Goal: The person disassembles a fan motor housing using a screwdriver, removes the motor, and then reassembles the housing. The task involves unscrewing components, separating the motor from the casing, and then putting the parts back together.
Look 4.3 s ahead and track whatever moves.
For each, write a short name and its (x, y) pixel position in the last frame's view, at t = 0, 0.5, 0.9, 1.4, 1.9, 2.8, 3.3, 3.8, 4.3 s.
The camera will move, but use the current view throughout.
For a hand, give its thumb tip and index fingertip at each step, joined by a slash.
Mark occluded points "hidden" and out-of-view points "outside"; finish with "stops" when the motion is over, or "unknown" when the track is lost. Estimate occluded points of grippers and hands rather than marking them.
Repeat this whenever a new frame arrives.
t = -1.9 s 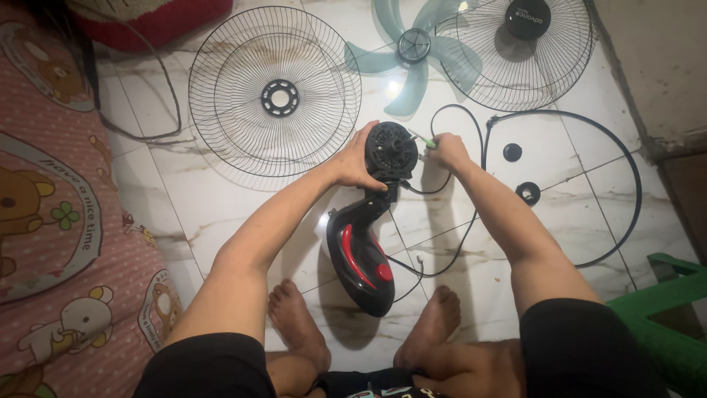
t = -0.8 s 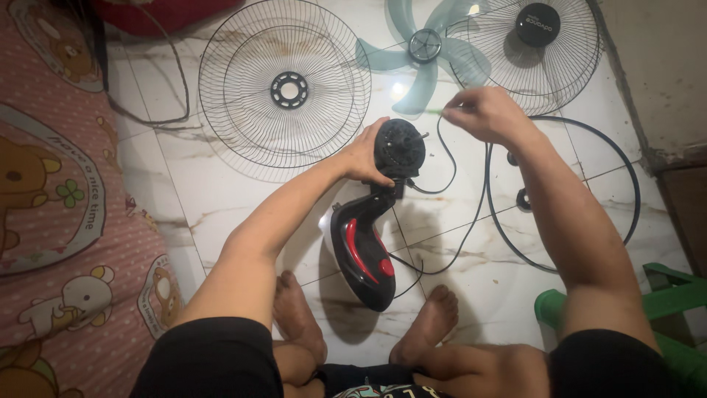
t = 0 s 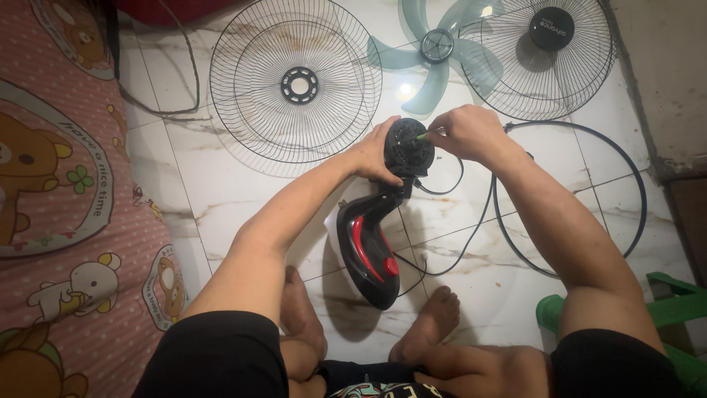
right hand: (426, 140)/(433, 135) (419, 124)/(435, 129) (421, 123)/(439, 124) (415, 133)/(437, 130) (419, 137)/(428, 135) (421, 127)/(442, 129) (426, 141)/(429, 131) (421, 136)/(438, 136) (429, 114)/(437, 115)

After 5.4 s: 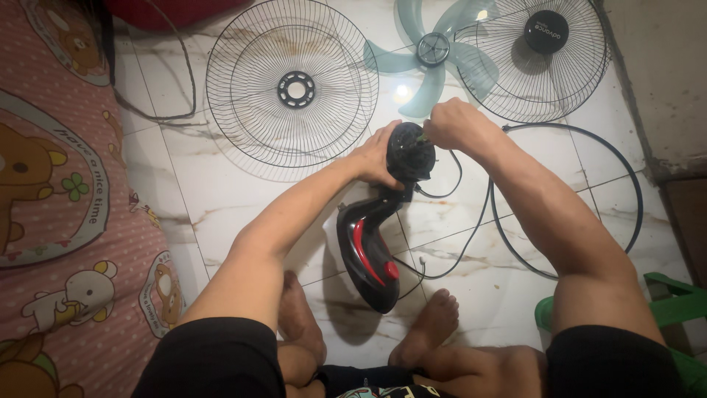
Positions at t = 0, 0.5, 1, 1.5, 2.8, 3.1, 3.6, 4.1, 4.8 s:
right hand: (425, 123)/(441, 129) (432, 121)/(436, 123) (426, 131)/(441, 129) (415, 125)/(446, 132) (424, 131)/(446, 130) (424, 139)/(425, 129) (419, 133)/(442, 131) (426, 140)/(426, 129) (425, 137)/(426, 128)

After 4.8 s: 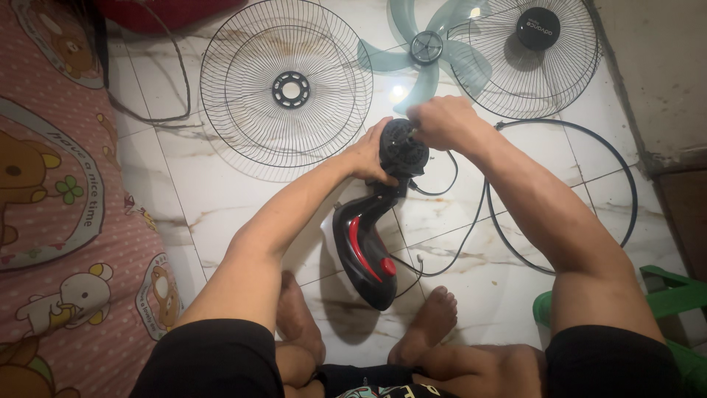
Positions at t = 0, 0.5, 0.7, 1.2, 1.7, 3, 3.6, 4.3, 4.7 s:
green-handled screwdriver: (413, 133) (413, 133) (411, 131) (417, 131) (419, 132) (413, 132) (403, 133) (392, 135) (393, 130)
right hand: (418, 134)/(419, 125) (414, 126)/(416, 123) (404, 116)/(413, 106) (417, 130)/(411, 101) (421, 136)/(415, 109) (423, 132)/(418, 124) (419, 129)/(412, 123) (400, 139)/(408, 136) (401, 140)/(410, 136)

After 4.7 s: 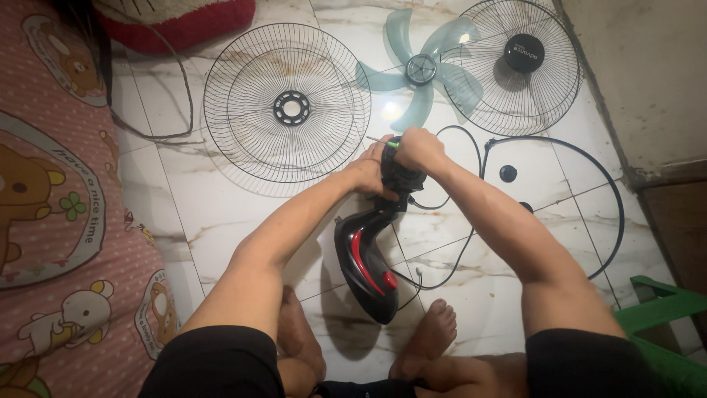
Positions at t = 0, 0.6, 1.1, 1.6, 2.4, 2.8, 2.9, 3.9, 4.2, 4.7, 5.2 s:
green-handled screwdriver: (392, 144) (391, 141) (400, 139) (423, 151) (420, 146) (448, 118) (460, 141) (459, 185) stops
left hand: (393, 201)/(386, 134) (396, 199)/(386, 132) (396, 199)/(389, 133) (395, 200)/(390, 132) (395, 199)/(392, 131) (395, 199)/(392, 131) (395, 199)/(390, 131) (392, 199)/(388, 131) (394, 198)/(390, 131) (395, 197)/(391, 129) (404, 188)/(396, 120)
right hand: (401, 153)/(409, 150) (400, 151)/(406, 150) (400, 153)/(411, 146) (422, 152)/(431, 149) (419, 147)/(422, 141) (456, 133)/(453, 123) (464, 151)/(465, 142) (455, 195)/(466, 192) (407, 223)/(408, 218) (379, 206)/(379, 203) (393, 198)/(396, 187)

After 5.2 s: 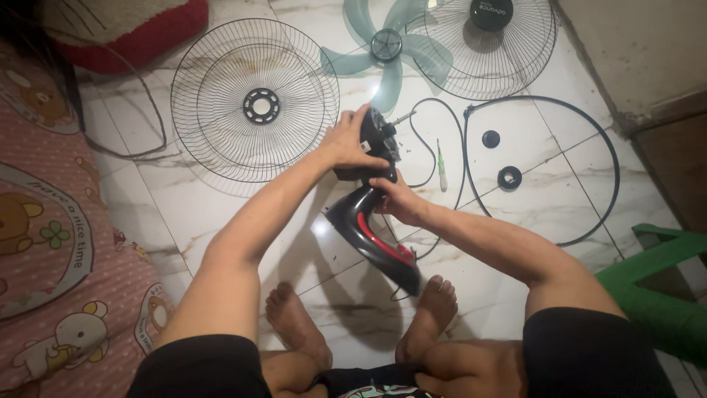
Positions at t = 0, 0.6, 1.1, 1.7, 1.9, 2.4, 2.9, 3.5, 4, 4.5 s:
black and red fan body with motor: (367, 199) (382, 202) (376, 204) (357, 198) (353, 197) (349, 193) (348, 190) (351, 184) (353, 179) (353, 179)
black fan guard rim ring: (541, 170) (541, 170) (541, 170) (541, 170) (541, 170) (541, 170) (541, 170) (541, 170) (541, 169) (564, 170)
left hand: (382, 169)/(364, 102) (386, 160)/(361, 124) (378, 161)/(351, 128) (371, 158)/(369, 108) (372, 158)/(372, 108) (371, 158)/(378, 110) (371, 155)/(379, 106) (372, 152)/(376, 104) (422, 126)/(423, 114) (455, 151)/(453, 143)
right hand: (373, 182)/(377, 170) (388, 171)/(374, 178) (379, 174)/(365, 184) (369, 177)/(359, 188) (368, 179)/(356, 186) (364, 178)/(354, 184) (363, 176)/(354, 181) (387, 173)/(378, 186) (459, 181)/(474, 177) (483, 182)/(488, 179)

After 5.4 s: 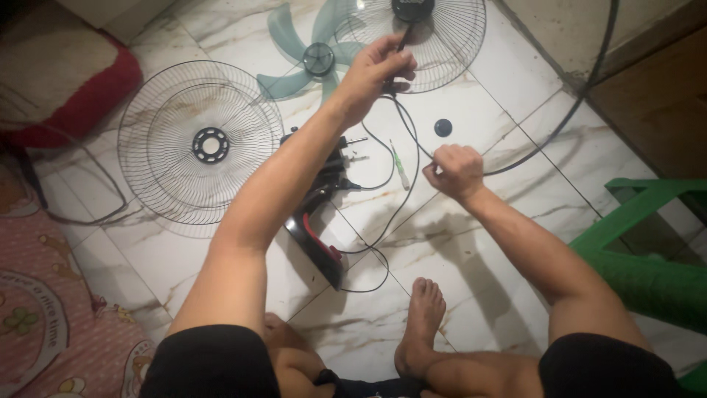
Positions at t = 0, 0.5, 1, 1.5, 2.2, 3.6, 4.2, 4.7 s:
green-handled screwdriver: (398, 163) (398, 163) (398, 163) (398, 163) (398, 163) (277, 91) (292, 87) (293, 85)
black fan guard rim ring: (503, 72) (334, 13) (211, 54) (216, 84) (177, 101) (151, 125) (158, 128) (171, 120)
left hand: (406, 52)/(413, 40) (251, 66)/(252, 49) (220, 138)/(217, 133) (261, 150)/(270, 129) (255, 125)/(269, 111) (245, 155)/(239, 140) (236, 154)/(223, 145) (244, 156)/(231, 147)
right hand: (433, 161)/(441, 165) (403, 83)/(400, 84) (347, 35)/(341, 38) (321, 37)/(308, 35) (384, 126)/(390, 125) (273, 124)/(267, 110) (290, 128)/(292, 118) (293, 124)/(295, 117)

